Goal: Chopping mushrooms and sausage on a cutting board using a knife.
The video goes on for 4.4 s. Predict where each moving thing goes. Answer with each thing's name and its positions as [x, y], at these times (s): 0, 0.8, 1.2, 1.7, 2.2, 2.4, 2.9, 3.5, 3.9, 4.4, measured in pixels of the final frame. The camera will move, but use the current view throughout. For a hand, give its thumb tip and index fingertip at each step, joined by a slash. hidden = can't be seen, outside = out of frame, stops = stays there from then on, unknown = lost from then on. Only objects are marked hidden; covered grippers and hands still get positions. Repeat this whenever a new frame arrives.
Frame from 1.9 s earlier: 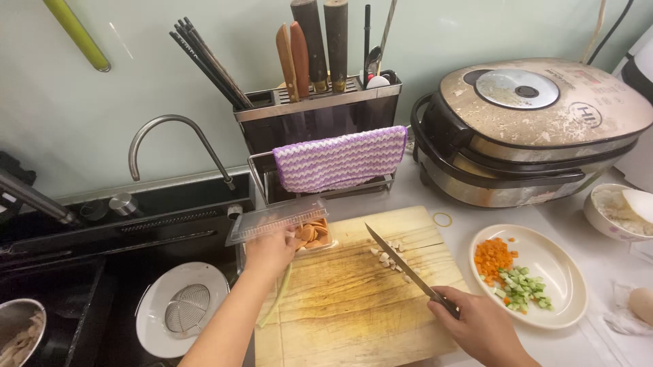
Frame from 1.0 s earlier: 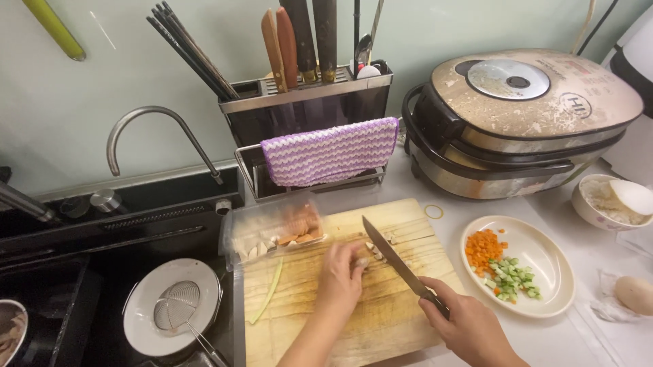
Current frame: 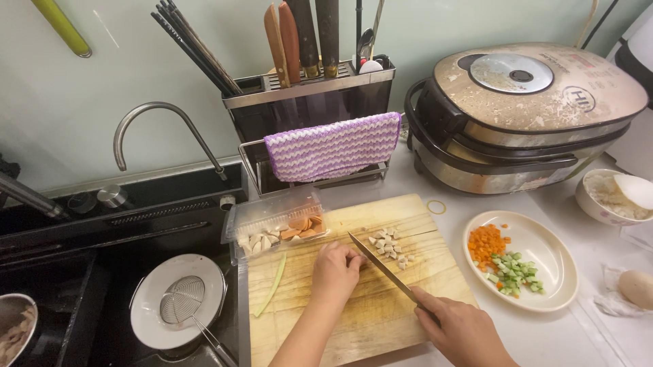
kitchen knife with wooden handle: [398, 282] [393, 283] [409, 268] [415, 270] [407, 262] [405, 259] [394, 274] [396, 278] [401, 278] [391, 280]
white mushroom slice: hidden hidden hidden hidden hidden hidden [287, 226] [362, 252] stops
left hand: [360, 258]/[353, 262] [359, 259]/[354, 263] [359, 241]/[357, 245] [392, 248]/[382, 244] [304, 247]/[315, 238] [273, 233]/[274, 210] [286, 228]/[285, 217] [358, 256]/[355, 258] stops
right hand: [420, 315]/[412, 286] [414, 311]/[408, 288] [432, 302]/[422, 271] [446, 300]/[428, 272] [434, 295]/[426, 268] [426, 291]/[419, 261] [418, 303]/[417, 285] [417, 310]/[415, 290] [422, 308]/[419, 287] [412, 308]/[410, 291]

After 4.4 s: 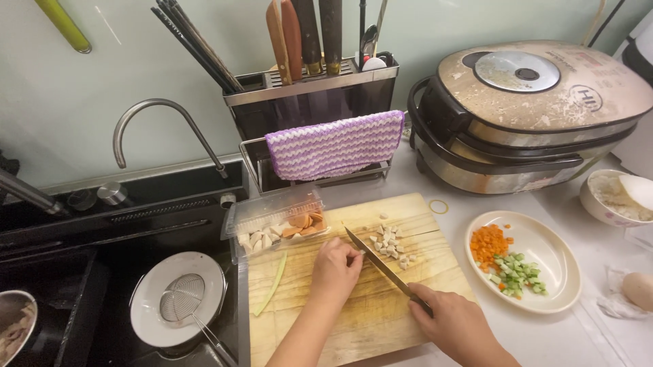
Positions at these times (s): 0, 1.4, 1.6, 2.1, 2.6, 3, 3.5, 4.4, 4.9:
kitchen knife with wooden handle: [394, 278] [425, 264] [420, 271] [412, 258] [429, 257] [402, 271] [407, 269] [401, 279] [402, 279]
white mushroom slice: hidden hidden hidden hidden hidden [285, 225] [368, 257] stops
left hand: [360, 255]/[355, 259] [396, 243]/[381, 238] [398, 239]/[388, 236] [302, 238]/[304, 227] [275, 225]/[276, 221] [282, 231]/[283, 226] [369, 257]/[364, 253] [366, 256]/[360, 256] [363, 256]/[359, 257]
right hand: [414, 307]/[412, 290] [447, 290]/[436, 261] [442, 298]/[431, 272] [431, 287]/[435, 273] [442, 281]/[448, 269] [420, 295]/[419, 280] [426, 301]/[425, 280] [424, 311]/[419, 287] [425, 312]/[421, 286]

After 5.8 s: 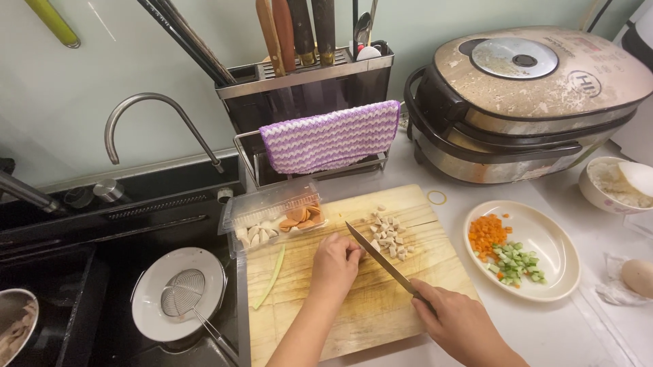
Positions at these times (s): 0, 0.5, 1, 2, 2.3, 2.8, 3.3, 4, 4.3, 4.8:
kitchen knife with wooden handle: [395, 273] [396, 268] [391, 269] [414, 257] [411, 264] [410, 263] [413, 244] [417, 251] [394, 266] [395, 269]
white mushroom slice: hidden hidden hidden hidden hidden hidden hidden hidden [318, 228] [356, 250]
left hand: [358, 250]/[353, 253] [353, 248]/[350, 253] [353, 243]/[347, 248] [370, 229]/[359, 229] [379, 234]/[376, 231] [387, 235]/[381, 228] [302, 248]/[306, 241] [270, 232]/[276, 220] [317, 242]/[318, 239] [353, 251]/[348, 253]
right hand: [417, 304]/[413, 281] [417, 296]/[413, 277] [413, 296]/[408, 275] [433, 284]/[426, 257] [433, 290]/[420, 263] [433, 291]/[422, 263] [428, 271]/[433, 256] [431, 277]/[437, 262] [416, 293]/[412, 275] [419, 301]/[416, 282]

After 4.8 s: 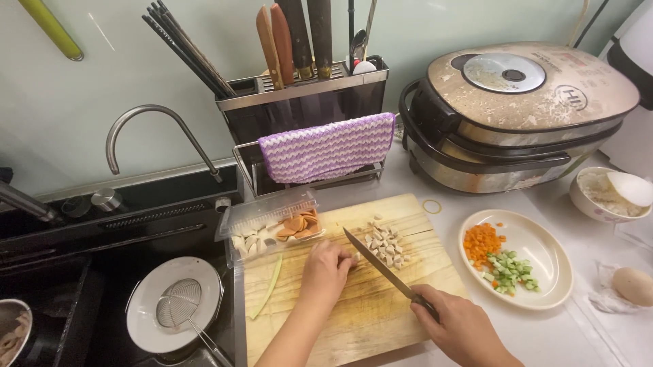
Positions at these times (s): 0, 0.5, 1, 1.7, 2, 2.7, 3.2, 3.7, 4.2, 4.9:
kitchen knife with wooden handle: [393, 277] [393, 280] [394, 283] [400, 282] [412, 269] [417, 271] [406, 257] [404, 262] [391, 278] [395, 278]
white mushroom slice: hidden hidden hidden hidden hidden hidden hidden [308, 235] [352, 253] [352, 254]
left hand: [351, 259]/[346, 261] [351, 261]/[346, 263] [350, 262]/[345, 264] [351, 258]/[345, 263] [368, 243]/[360, 243] [369, 226]/[369, 224] [270, 229]/[266, 219] [308, 238]/[304, 233] [353, 257]/[348, 253] [351, 257]/[345, 260]
right hand: [417, 309]/[413, 290] [418, 311]/[413, 288] [416, 312]/[413, 292] [423, 310]/[416, 290] [436, 300]/[428, 272] [433, 295]/[428, 272] [422, 285]/[422, 265] [420, 289]/[423, 276] [415, 309]/[411, 285] [419, 312]/[413, 287]

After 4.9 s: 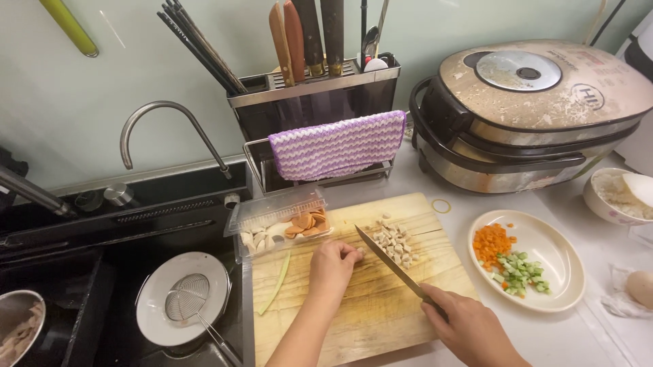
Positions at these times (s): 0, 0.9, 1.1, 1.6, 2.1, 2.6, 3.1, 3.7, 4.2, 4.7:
kitchen knife with wooden handle: [403, 275] [396, 280] [391, 280] [419, 265] [443, 276] [438, 247] [419, 230] [425, 238] stops
pile of diced mushrooms: [393, 244] [393, 244] [393, 244] [393, 244] [393, 244] [403, 238] [400, 232] [379, 223] [489, 217] [535, 219]
left hand: [359, 253]/[353, 257] [358, 255]/[352, 257] [357, 256]/[350, 258] [369, 245]/[363, 236] [395, 226]/[388, 220] [412, 237]/[396, 207] [375, 212]/[386, 201] [351, 216]/[364, 201] [464, 195]/[470, 185] [515, 187]/[516, 183]
right hand: [427, 309]/[421, 284] [420, 313]/[415, 288] [414, 311]/[410, 289] [445, 299]/[437, 268] [476, 309]/[465, 279] [452, 263]/[454, 243] [426, 240]/[429, 215] [387, 209]/[378, 203] [520, 201]/[513, 192] [550, 208]/[554, 195]

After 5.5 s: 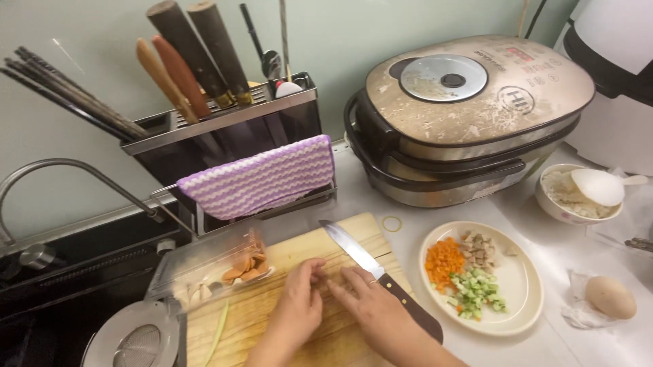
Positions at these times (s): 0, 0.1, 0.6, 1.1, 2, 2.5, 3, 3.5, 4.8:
kitchen knife with wooden handle: [379, 273] [379, 273] [379, 273] [379, 273] [379, 273] [379, 273] [379, 273] [373, 278] [361, 302]
clear plastic box with hinged lid: [211, 268] [211, 268] [211, 268] [211, 268] [211, 268] [211, 268] [211, 268] [210, 276] [194, 286]
orange sausage slices: hidden hidden hidden hidden hidden hidden hidden [236, 272] [309, 304]
left hand: [312, 287]/[320, 264] [315, 301]/[320, 265] [372, 288]/[371, 257] [464, 261]/[471, 240] [346, 318]/[354, 301] [445, 266]/[440, 241] [308, 287]/[312, 278] [237, 281]/[233, 264] [312, 320]/[305, 292]
right hand: [367, 321]/[331, 287] [349, 317]/[329, 292] [385, 292]/[377, 283] [519, 242]/[510, 235] [380, 285]/[380, 272] [459, 256]/[462, 243] [389, 277]/[389, 268] [353, 304]/[357, 296] [363, 346]/[368, 320]

